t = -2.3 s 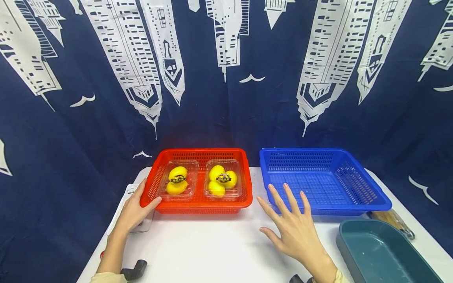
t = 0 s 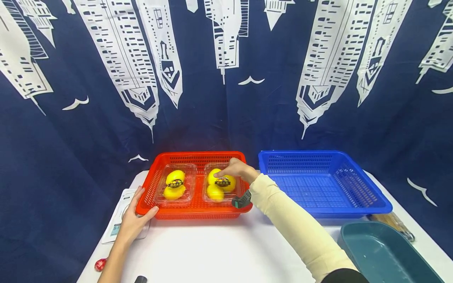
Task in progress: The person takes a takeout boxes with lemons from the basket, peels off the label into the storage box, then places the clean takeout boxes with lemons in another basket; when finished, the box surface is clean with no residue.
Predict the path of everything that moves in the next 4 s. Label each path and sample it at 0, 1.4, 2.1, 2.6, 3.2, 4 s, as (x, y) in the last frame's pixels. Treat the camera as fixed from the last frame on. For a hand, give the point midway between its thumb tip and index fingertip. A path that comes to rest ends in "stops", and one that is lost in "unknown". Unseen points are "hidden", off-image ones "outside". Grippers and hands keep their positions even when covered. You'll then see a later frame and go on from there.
clear plastic box with three lemons: (222, 184) (214, 185) (214, 184) (213, 184) (213, 180) (220, 172)
black and gold sticker label: (222, 182) (215, 185) (213, 183) (212, 182) (211, 177) (219, 167)
right hand: (226, 173) (224, 183) (230, 175) (224, 180) (226, 176) (238, 167)

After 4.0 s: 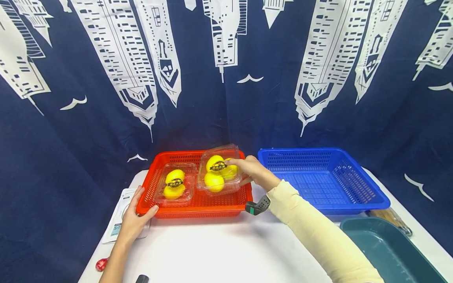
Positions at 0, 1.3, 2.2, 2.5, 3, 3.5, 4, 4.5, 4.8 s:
clear plastic box with three lemons: (220, 171) (257, 197) (270, 235) (271, 249) (268, 255) stops
black and gold sticker label: (219, 166) (257, 196) (274, 238) (273, 253) (271, 260) stops
right hand: (237, 166) (276, 198) (289, 232) (288, 245) (284, 254) (285, 252) stops

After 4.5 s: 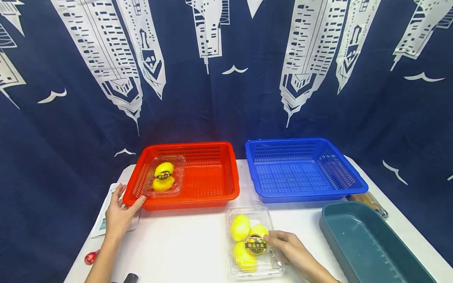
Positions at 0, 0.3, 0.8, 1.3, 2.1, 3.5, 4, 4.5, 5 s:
left hand: (136, 189) (135, 192) (201, 219) (232, 230) (238, 237) stops
right hand: (269, 235) (269, 235) (270, 236) (271, 236) (270, 236) (263, 235) (259, 238) stops

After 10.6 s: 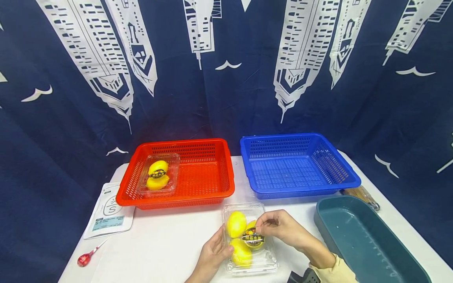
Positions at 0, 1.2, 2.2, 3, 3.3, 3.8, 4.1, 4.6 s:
black and gold sticker label: (253, 237) (336, 210) (335, 218) stops
right hand: (262, 231) (343, 207) (343, 214) (338, 217) (339, 217) (344, 213) (343, 210) (333, 209)

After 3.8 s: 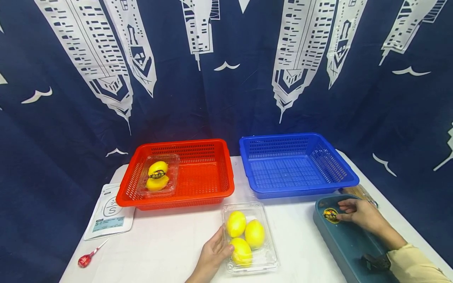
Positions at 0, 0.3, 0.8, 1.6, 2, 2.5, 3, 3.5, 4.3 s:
right hand: (342, 211) (341, 209) (332, 207) (296, 222) (279, 230) (271, 228) (265, 229) stops

